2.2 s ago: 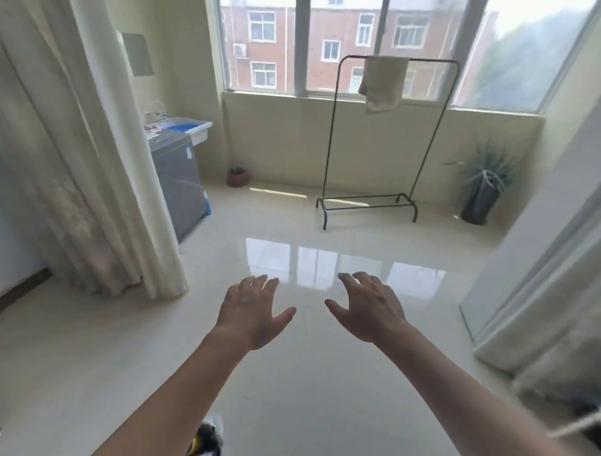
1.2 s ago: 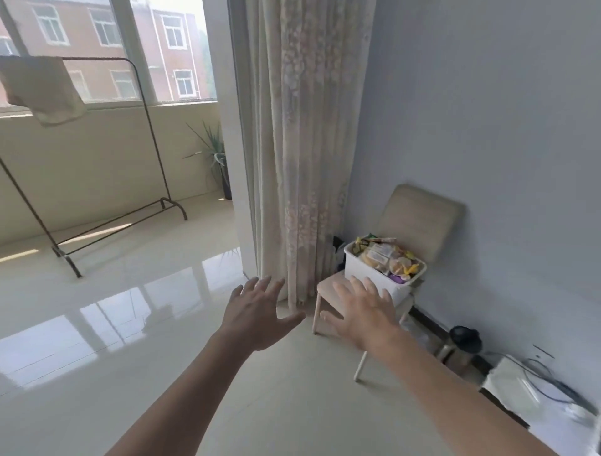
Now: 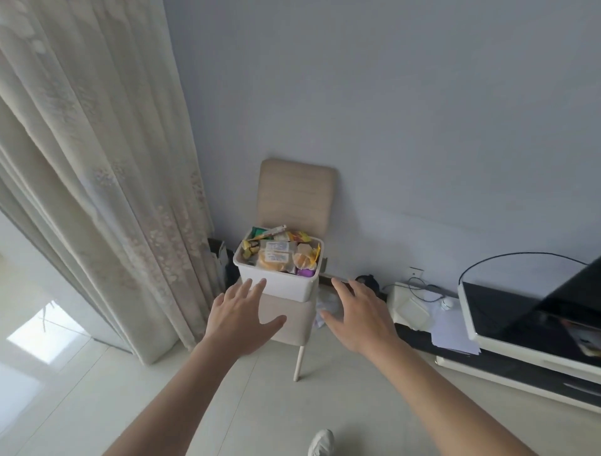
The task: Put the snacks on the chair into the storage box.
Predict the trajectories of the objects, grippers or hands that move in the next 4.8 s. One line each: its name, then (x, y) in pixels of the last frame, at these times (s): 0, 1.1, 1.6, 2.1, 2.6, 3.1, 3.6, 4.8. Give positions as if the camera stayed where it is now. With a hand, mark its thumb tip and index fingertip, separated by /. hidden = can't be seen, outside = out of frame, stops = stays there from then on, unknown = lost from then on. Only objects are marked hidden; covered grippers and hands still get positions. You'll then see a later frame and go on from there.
white and orange snack pouch: (270, 232) (270, 232) (270, 232) (270, 232) (276, 233) (277, 233) (273, 215) (248, 166)
yellow walnut snack pouch: (296, 237) (296, 237) (296, 237) (296, 237) (295, 237) (294, 234) (295, 227) (287, 168)
left hand: (287, 311)/(264, 272) (283, 217)/(271, 202) (273, 220)/(266, 208) (279, 230)/(271, 221) (280, 240)/(275, 224) (275, 241)/(277, 224) (272, 218)/(272, 212) (250, 172)/(249, 159)
right hand: (321, 306)/(335, 275) (311, 212)/(317, 203) (299, 218)/(307, 210) (299, 233)/(305, 230) (299, 233)/(300, 228) (294, 235)/(295, 225) (300, 228)/(301, 216) (298, 174)/(294, 153)

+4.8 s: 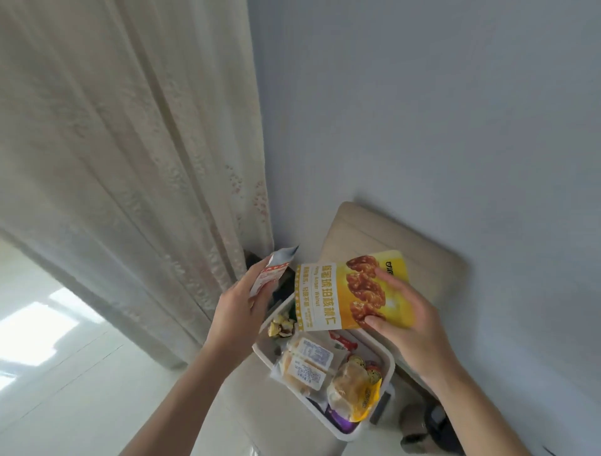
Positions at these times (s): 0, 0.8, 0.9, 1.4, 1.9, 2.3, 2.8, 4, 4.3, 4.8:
yellow walnut snack pouch: (350, 292) outside outside hidden hidden hidden hidden hidden hidden hidden
right hand: (365, 323)/(373, 274) outside unknown

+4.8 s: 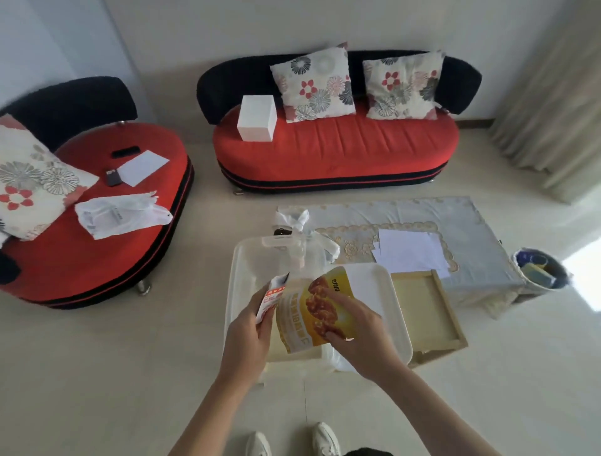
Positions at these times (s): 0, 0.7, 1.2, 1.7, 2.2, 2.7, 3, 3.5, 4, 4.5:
white and orange snack pouch: (271, 298) (277, 345) (277, 345) (277, 345) hidden hidden hidden hidden hidden hidden
yellow walnut snack pouch: (314, 311) (310, 341) (310, 341) (310, 341) hidden hidden hidden hidden hidden hidden
left hand: (274, 308)/(274, 283) (265, 328)/(246, 278) (301, 303)/(290, 250) (387, 369)/(402, 303) outside unknown
right hand: (328, 335)/(324, 293) (277, 333)/(296, 287) (331, 304)/(358, 264) (470, 423)/(536, 406) outside unknown

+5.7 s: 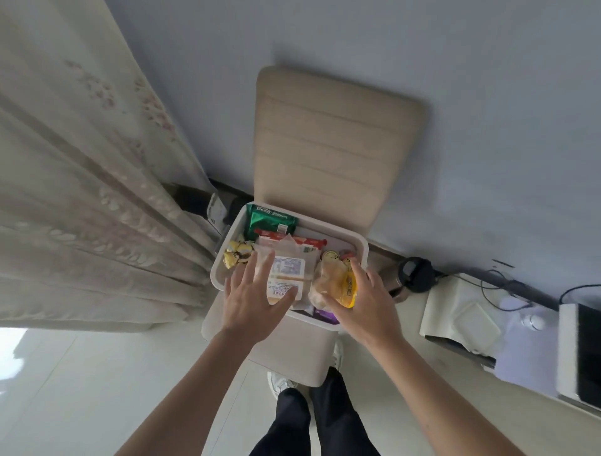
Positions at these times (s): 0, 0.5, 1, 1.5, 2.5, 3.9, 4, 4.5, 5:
clear sandwich bread packet with white labels: (285, 277) (285, 277) (285, 270) (283, 272) (237, 237) hidden hidden hidden hidden
bun in clear and yellow wrapper: (334, 282) (334, 282) (330, 281) (330, 279) (344, 214) hidden hidden hidden hidden
left hand: (296, 284)/(271, 248) (307, 277)/(285, 249) (315, 276)/(284, 244) (304, 276)/(285, 256) (261, 243)/(245, 213) unknown
right hand: (324, 293)/(353, 257) (307, 293)/(332, 259) (311, 295)/(331, 263) (312, 293)/(329, 261) (326, 252)/(339, 192) unknown

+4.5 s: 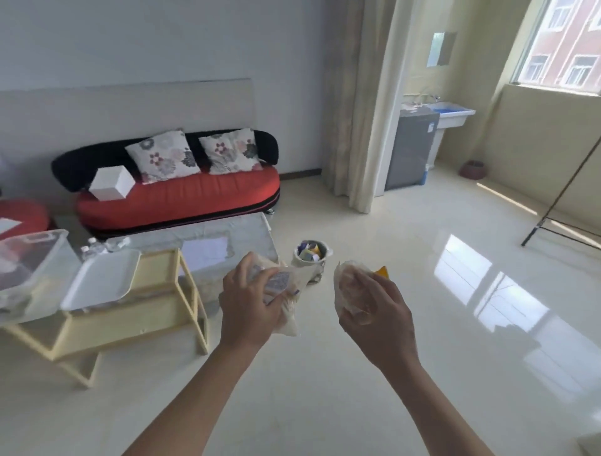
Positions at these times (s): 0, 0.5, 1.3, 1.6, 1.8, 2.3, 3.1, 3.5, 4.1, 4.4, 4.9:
clear sandwich bread packet with white labels: (273, 291) (144, 288) (4, 284) outside outside outside outside outside outside stops
bun in clear and yellow wrapper: (356, 290) (214, 263) (74, 241) (27, 247) outside outside (15, 258) (16, 274) (3, 282) stops
left hand: (290, 291)/(276, 274) (150, 279)/(140, 272) (11, 274)/outside outside outside outside outside outside outside outside outside/(35, 235)
right hand: (343, 318)/(355, 274) (205, 284)/(208, 250) (68, 256)/(63, 230) (15, 263)/(12, 237) outside outside outside/(3, 243) outside/(9, 256) outside/(8, 242) outside/(15, 232) outside/(51, 251)

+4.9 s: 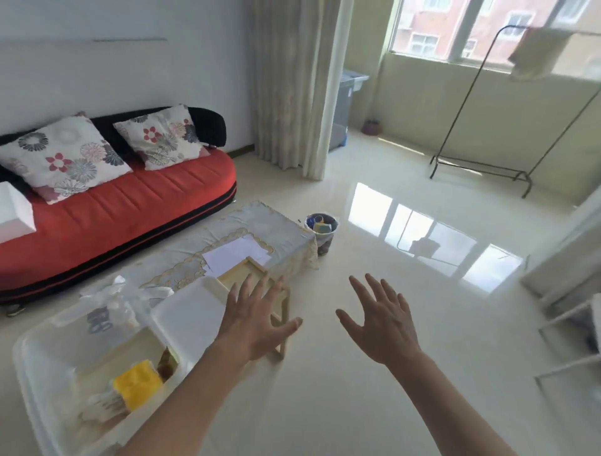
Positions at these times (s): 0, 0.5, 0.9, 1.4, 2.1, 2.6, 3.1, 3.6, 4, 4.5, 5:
left hand: (299, 315)/(282, 271) (506, 316)/(481, 266) outside/(593, 270) outside outside outside outside outside outside outside outside
right hand: (341, 309)/(353, 274) (554, 333)/(584, 300) outside outside outside outside outside outside outside outside outside

